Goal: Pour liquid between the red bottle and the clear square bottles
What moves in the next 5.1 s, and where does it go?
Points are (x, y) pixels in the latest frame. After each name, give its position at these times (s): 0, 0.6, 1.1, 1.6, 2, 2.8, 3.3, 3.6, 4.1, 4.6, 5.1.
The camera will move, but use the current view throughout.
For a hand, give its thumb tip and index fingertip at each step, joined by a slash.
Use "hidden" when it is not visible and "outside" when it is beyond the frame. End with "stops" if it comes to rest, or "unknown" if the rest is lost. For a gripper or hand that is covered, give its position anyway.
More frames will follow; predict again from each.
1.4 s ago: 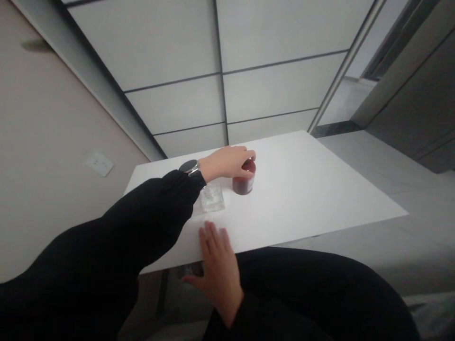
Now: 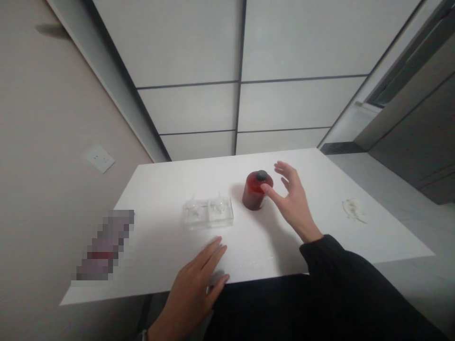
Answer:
red bottle: (257, 189) (266, 203) (234, 212) stops
black bottle cap: (262, 175) (274, 191) stops
clear plastic dropper: (193, 202) (193, 202) (193, 202) (194, 201) (195, 200) (195, 196) (194, 196) (215, 171) (207, 180) (203, 185) (203, 185)
left hand: (222, 277)/(229, 249) (201, 225)/(194, 197) (204, 227)/(196, 202) (204, 226)/(197, 204) (205, 227)/(197, 202) (205, 227)/(198, 201) (205, 228)/(198, 202) (204, 227)/(198, 202) (206, 227)/(199, 202) (206, 227)/(199, 202) (219, 228)/(212, 192)
right hand: (261, 185)/(274, 164) (259, 203)/(273, 177) (185, 215)/(195, 197) (194, 206)/(187, 205) (193, 202)/(187, 204) (195, 200)/(188, 203) (192, 199)/(188, 201) (210, 175)/(207, 163) (204, 187)/(198, 179) (192, 180)/(197, 171) (214, 212)/(215, 196)

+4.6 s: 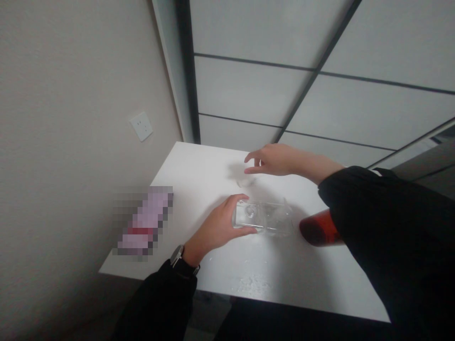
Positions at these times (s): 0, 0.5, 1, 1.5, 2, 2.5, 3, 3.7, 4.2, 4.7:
clear plastic dropper: (283, 209) (285, 210) (286, 210) (306, 205) (306, 204) (306, 207) (309, 208) (300, 178) (274, 184) (273, 180)
left hand: (256, 229)/(249, 199) (273, 236)/(270, 193) (271, 232)/(268, 181) (270, 232)/(268, 182) (270, 232)/(269, 184) (271, 233)/(269, 183) (270, 231)/(268, 183) (266, 233)/(267, 191) (264, 234)/(268, 190) (265, 225)/(266, 189)
right hand: (244, 172)/(245, 163) (275, 218)/(273, 198) (287, 216)/(274, 210) (304, 210)/(291, 208) (306, 209)/(293, 207) (307, 211)/(294, 209) (309, 209)/(299, 207) (312, 178)/(307, 176) (282, 185)/(278, 180) (393, 227)/(378, 223)

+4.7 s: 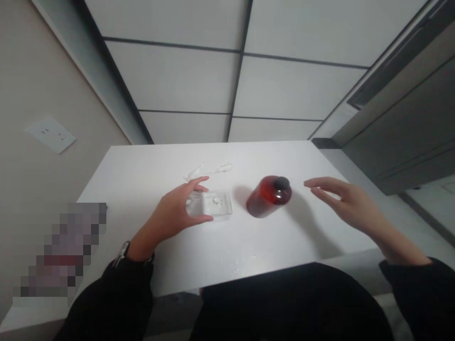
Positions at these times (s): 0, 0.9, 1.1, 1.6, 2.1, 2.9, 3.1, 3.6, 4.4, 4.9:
red bottle: (268, 196) (268, 196) (268, 196) (268, 196) (268, 196) (268, 196) (268, 196) (268, 196) (251, 196) (253, 197)
black bottle cap: (282, 184) (282, 184) (282, 184) (282, 184) (282, 184) (282, 184) (282, 184) (282, 184) (265, 185) (263, 180)
crumpled white tissue: hidden (308, 218) (246, 242) (166, 258) (317, 217) (332, 214) stops
left hand: (208, 216)/(205, 180) (211, 216)/(205, 178) (212, 218)/(206, 180) (212, 219)/(206, 178) (212, 215)/(203, 175) (212, 215)/(203, 176) (212, 216)/(203, 176) (212, 213)/(204, 174) (266, 187)/(275, 184) (273, 193)/(267, 182)
right hand: (308, 187)/(302, 186) (293, 258)/(302, 219) (224, 315)/(240, 250) outside/(164, 263) (304, 250)/(312, 214) outside/(165, 278) outside/(197, 262) (278, 216)/(293, 185) (241, 208)/(251, 182) (244, 208)/(252, 186)

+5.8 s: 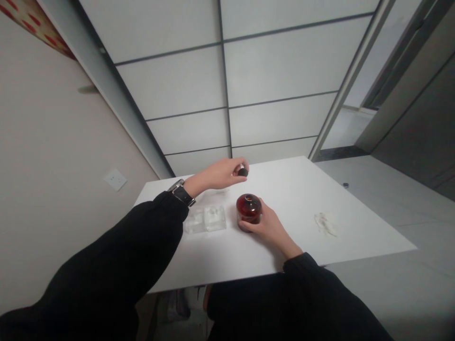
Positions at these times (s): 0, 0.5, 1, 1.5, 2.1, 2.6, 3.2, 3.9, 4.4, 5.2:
red bottle: (249, 209) (248, 210) (248, 211) (250, 208) (251, 215) (248, 232) (248, 234) (255, 240) (260, 247) (236, 241)
black bottle cap: (242, 171) (239, 191) (242, 196) stops
clear square bottle: (194, 222) (194, 222) (194, 222) (194, 222) (194, 222) (194, 222) (194, 222) (202, 214) (201, 222) (194, 239)
left hand: (246, 181)/(247, 174) (244, 197)/(246, 192) (247, 200)/(249, 195) (250, 236)/(231, 249) outside (197, 231)/(186, 204) (211, 229)/(207, 199) (218, 235)/(206, 193) (204, 235)/(200, 208) (195, 253)/(193, 214)
right hand: (240, 223)/(245, 201) (240, 223)/(243, 199) (241, 222)/(244, 199) (242, 224)/(245, 197) (242, 228)/(245, 203) (236, 249)/(238, 222) (234, 250)/(237, 222) (245, 248)/(241, 229) (250, 258)/(243, 237) (226, 263)/(229, 230)

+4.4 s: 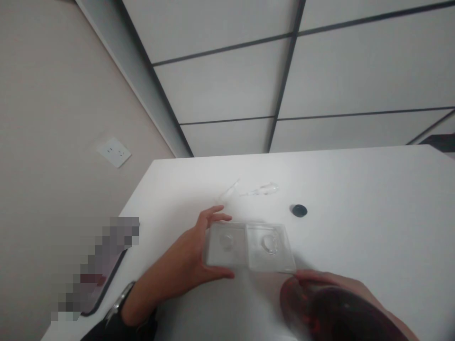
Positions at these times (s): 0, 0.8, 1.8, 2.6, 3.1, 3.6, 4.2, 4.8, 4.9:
red bottle: (331, 311) outside outside outside outside stops
clear square bottle: (226, 245) (217, 336) outside outside outside outside outside outside outside
left hand: (230, 274)/(226, 218) outside/(217, 259) outside/(278, 283) outside/(281, 276) outside/(290, 271) outside/(299, 274) outside/(306, 276) outside/(306, 274) outside/(309, 276)
right hand: (311, 329)/(296, 279) outside/(291, 295) outside/(286, 258) outside/(286, 256) outside/(287, 257) outside/(286, 261) outside/(283, 265) stops

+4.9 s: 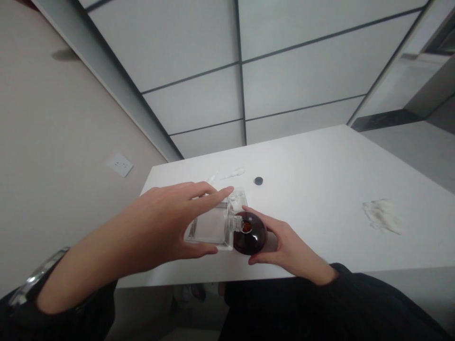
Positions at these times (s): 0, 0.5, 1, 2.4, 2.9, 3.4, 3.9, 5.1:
left hand: (209, 242)/(231, 190) (209, 243)/(232, 191) (207, 241)/(231, 194) (214, 246)/(236, 189) (216, 244)/(238, 191) (215, 243)/(240, 189) (218, 239)/(239, 190) (220, 238)/(243, 194)

